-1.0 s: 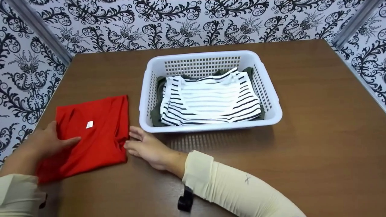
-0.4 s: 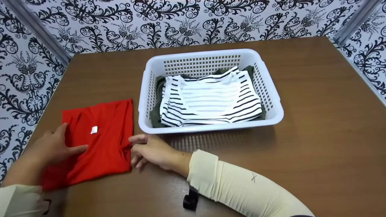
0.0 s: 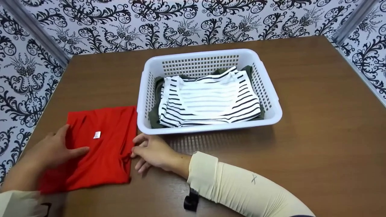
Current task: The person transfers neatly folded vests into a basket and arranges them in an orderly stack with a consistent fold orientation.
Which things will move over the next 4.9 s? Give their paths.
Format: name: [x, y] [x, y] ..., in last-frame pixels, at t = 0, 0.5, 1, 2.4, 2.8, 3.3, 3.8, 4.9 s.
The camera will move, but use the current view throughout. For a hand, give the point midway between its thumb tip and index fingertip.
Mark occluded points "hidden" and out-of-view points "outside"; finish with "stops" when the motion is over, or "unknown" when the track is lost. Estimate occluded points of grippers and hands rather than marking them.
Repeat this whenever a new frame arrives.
folded red vest: [95, 148] [94, 148] [94, 149] [89, 155] [89, 157] [90, 158] [86, 159] [114, 139]
left hand: [79, 136] [78, 135] [79, 135] [69, 139] [79, 144] [85, 143] [83, 133] [91, 110]
right hand: [132, 149] [125, 161] [122, 162] [118, 145] [116, 147] [115, 152] [109, 147] [150, 120]

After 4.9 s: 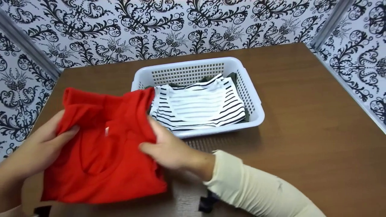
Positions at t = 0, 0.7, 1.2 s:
folded red vest: [105, 148] [172, 106] [190, 91]
left hand: [83, 121] [141, 85] [163, 73]
right hand: [140, 127] [206, 83] [218, 72]

